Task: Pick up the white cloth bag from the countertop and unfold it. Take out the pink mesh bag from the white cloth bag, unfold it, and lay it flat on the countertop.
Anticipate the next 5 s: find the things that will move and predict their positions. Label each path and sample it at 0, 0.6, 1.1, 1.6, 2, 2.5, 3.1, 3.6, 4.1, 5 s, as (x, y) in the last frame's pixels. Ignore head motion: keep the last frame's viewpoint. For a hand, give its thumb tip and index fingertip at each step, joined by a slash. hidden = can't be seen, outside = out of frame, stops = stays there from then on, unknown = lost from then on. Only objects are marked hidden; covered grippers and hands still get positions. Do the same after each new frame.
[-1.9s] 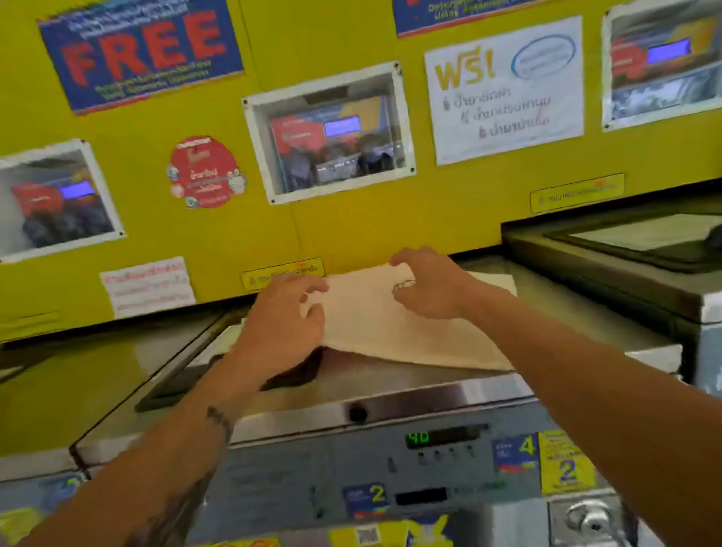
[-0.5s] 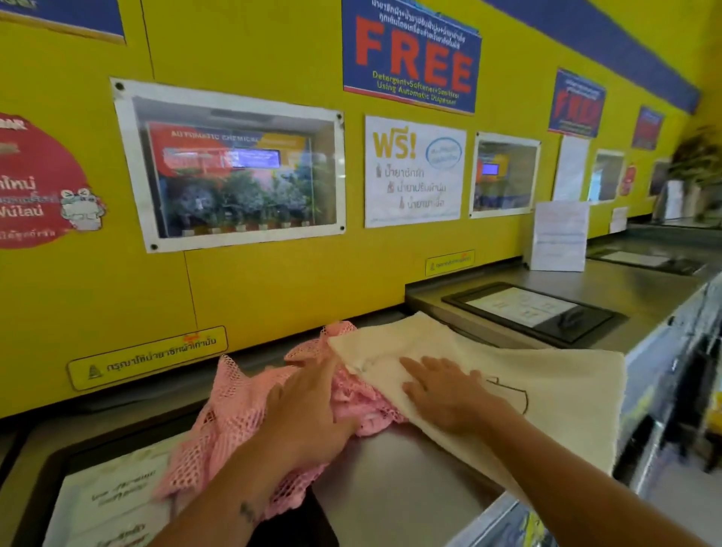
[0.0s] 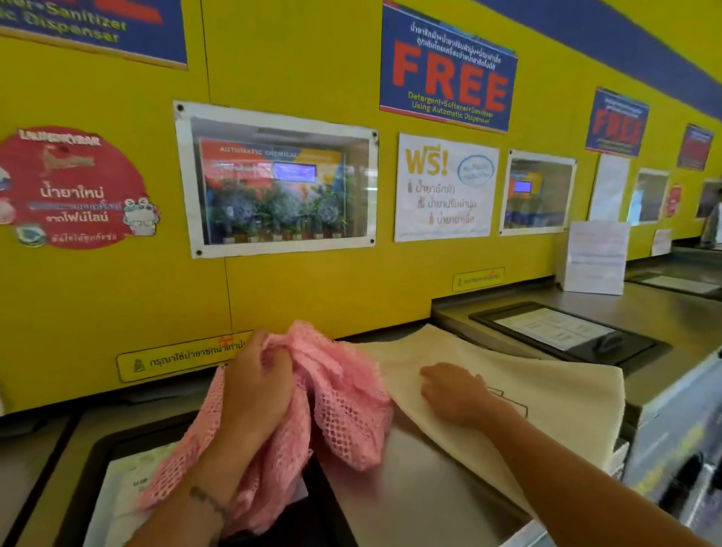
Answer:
white cloth bag: (502, 406) (421, 452) stops
pink mesh bag: (254, 457) (266, 462) (267, 466) (324, 446) (273, 459) (190, 452) (223, 450) (243, 454) (181, 440) (203, 507)
pink mesh bag: (344, 395) (350, 373) (422, 368) (452, 365) stops
left hand: (280, 341)/(289, 337) (303, 380)/(302, 356) (299, 385)/(294, 367) (281, 338)/(290, 327) (204, 398)/(208, 414) (120, 412)/(145, 387) (190, 410)/(190, 390) (263, 474)/(241, 414) (72, 386)/(87, 375) (153, 434)/(188, 448)
right hand: (425, 385)/(423, 369) (384, 353)/(358, 332) (435, 378)/(415, 327) (375, 371)/(371, 345) (321, 417)/(293, 404) (246, 469)/(233, 450) (258, 415)/(232, 367) (258, 427)/(253, 387) (297, 376)/(279, 381) (297, 414)/(306, 418)

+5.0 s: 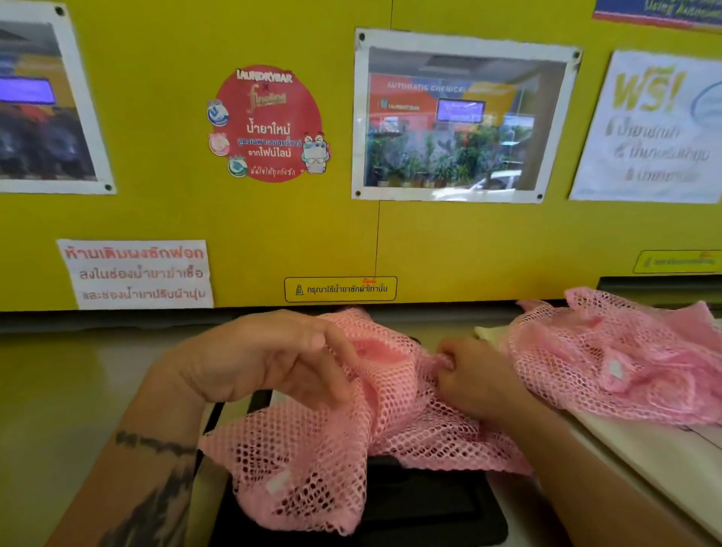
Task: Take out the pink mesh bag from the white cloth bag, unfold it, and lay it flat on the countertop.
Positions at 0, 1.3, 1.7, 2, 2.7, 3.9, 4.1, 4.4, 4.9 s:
pink mesh bag: (355, 423) (365, 401) (353, 412) (358, 407) (346, 403) (334, 382) (346, 397) (339, 406) (347, 424)
left hand: (333, 350)/(353, 370) (338, 382)/(329, 349) (317, 352)/(296, 330) (332, 373)/(326, 343) (337, 377)/(316, 341) (360, 436)/(345, 393) (338, 437)/(327, 387) (328, 447)/(328, 394) (320, 500)/(311, 402)
right hand: (435, 367)/(445, 373) (438, 369)/(444, 360) (402, 369)/(391, 342) (387, 397)/(376, 356) (391, 393)/(383, 356) (381, 435)/(390, 431) (388, 511)/(376, 456) (391, 475)/(377, 480) (423, 440)/(421, 388)

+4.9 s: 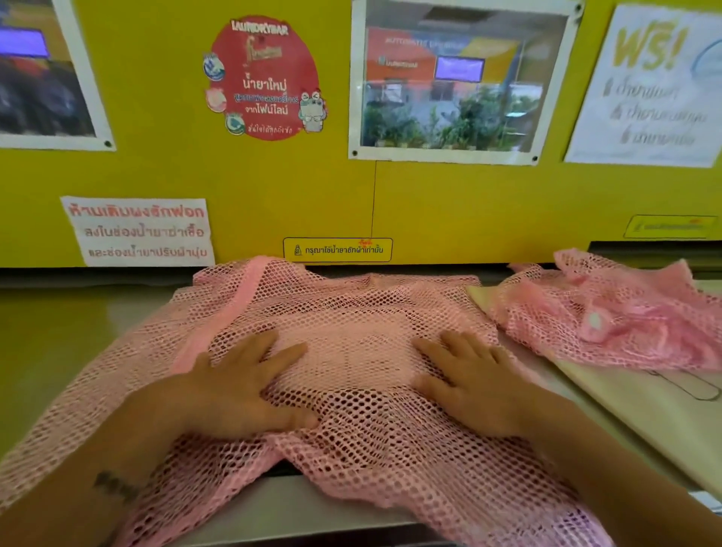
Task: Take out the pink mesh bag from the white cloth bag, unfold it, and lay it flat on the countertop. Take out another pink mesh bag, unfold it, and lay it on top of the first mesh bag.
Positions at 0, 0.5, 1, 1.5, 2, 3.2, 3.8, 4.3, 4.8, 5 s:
pink mesh bag: (344, 378) (323, 397) (324, 396) (307, 424) (390, 367) stops
pink mesh bag: (609, 316) (609, 316) (609, 316) (609, 316) (609, 316) (633, 294) (518, 391) (517, 378) (484, 372) (468, 365)
left hand: (316, 418)/(308, 346) (298, 344)/(279, 307) (304, 349)/(288, 310) (318, 385)/(308, 351) (375, 362)/(376, 306) (514, 181)/(525, 186) (452, 367)/(435, 370) (421, 339)/(423, 311) (430, 277)/(439, 276) (414, 265)/(424, 284)
right hand: (411, 378)/(412, 337) (419, 357)/(429, 321) (416, 333)/(437, 314) (406, 395)/(406, 343) (522, 336)/(526, 277) (655, 293)/(648, 280) (479, 308)/(449, 281) (587, 278)/(570, 272) (475, 289)/(454, 280) (462, 251)/(458, 253)

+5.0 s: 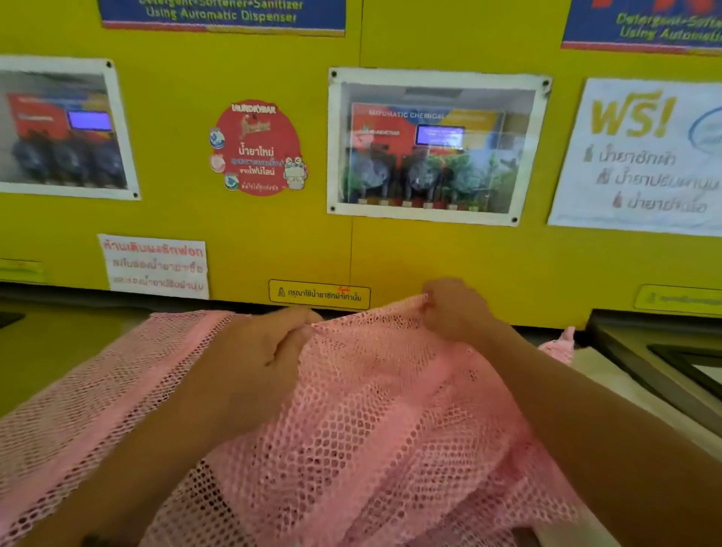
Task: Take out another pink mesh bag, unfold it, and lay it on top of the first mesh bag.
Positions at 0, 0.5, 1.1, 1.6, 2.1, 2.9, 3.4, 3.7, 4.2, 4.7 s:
pink mesh bag: (389, 429) (252, 417) (155, 408) (216, 392) (241, 398) (239, 399) (259, 459) (318, 449) (327, 441) (328, 429)
left hand: (312, 321)/(325, 340) (138, 388)/(121, 414) (94, 374)/(103, 342) (204, 380)/(220, 357) (221, 383)/(226, 380) (227, 375)/(225, 382) (248, 352)/(263, 348) (312, 362)/(333, 333) (301, 382)/(297, 381) (301, 365)/(294, 360)
right hand: (429, 307)/(426, 308) (297, 279)/(295, 283) (219, 339)/(212, 321) (297, 348)/(301, 351) (374, 370)/(360, 342) (355, 378)/(384, 399) (390, 359)/(379, 355) (381, 369)/(370, 382) (382, 355)/(368, 356) (384, 336)/(379, 342)

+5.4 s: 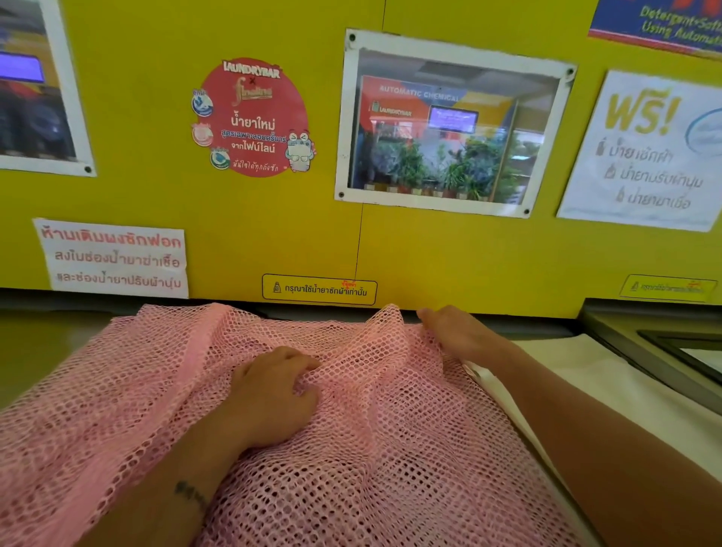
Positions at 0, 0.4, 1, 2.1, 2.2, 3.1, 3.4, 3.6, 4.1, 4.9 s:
pink mesh bag: (367, 434) (367, 431) (368, 454) (385, 465) (383, 469) (329, 533) outside outside outside (217, 472)
left hand: (320, 380)/(321, 353) (319, 378)/(322, 349) (321, 381)/(299, 349) outside outside outside outside outside outside (59, 415)/(69, 403)
right hand: (422, 318)/(434, 338) (435, 325)/(432, 327) (443, 383)/(427, 363) (542, 491)/(526, 451) (535, 487)/(517, 456) (434, 479)/(430, 495) outside outside outside (222, 442)/(237, 389)

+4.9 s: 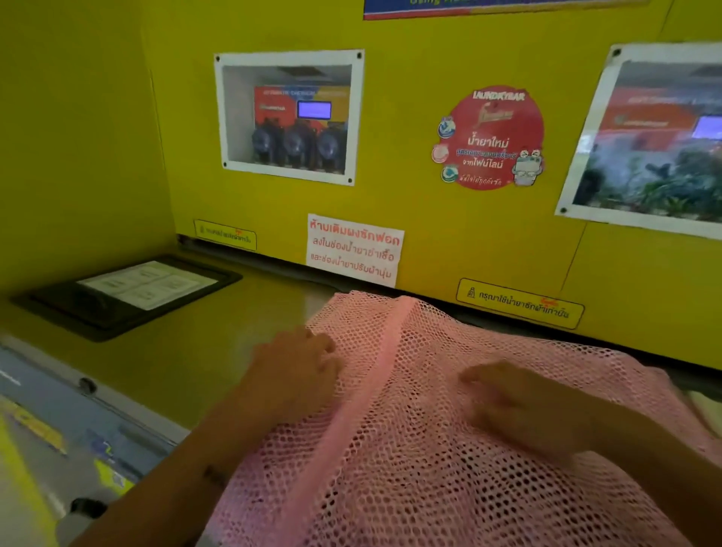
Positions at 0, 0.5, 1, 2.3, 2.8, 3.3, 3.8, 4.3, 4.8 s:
pink mesh bag: (440, 434) (413, 402) (360, 384) (381, 424) (395, 440) (475, 440) (528, 462) (546, 492) (567, 499)
left hand: (341, 351)/(337, 345) (306, 324)/(310, 335) (289, 294)/(289, 298) (228, 373)/(239, 349) (216, 378)/(224, 345) (408, 414)/(392, 370) outside outside outside
right hand: (456, 410)/(452, 372) (411, 299)/(401, 293) (356, 291)/(361, 290) (316, 329)/(327, 323) (330, 360)/(327, 352) (556, 390)/(547, 371) (690, 381)/(666, 376) (682, 378)/(683, 374) (708, 411)/(674, 406)

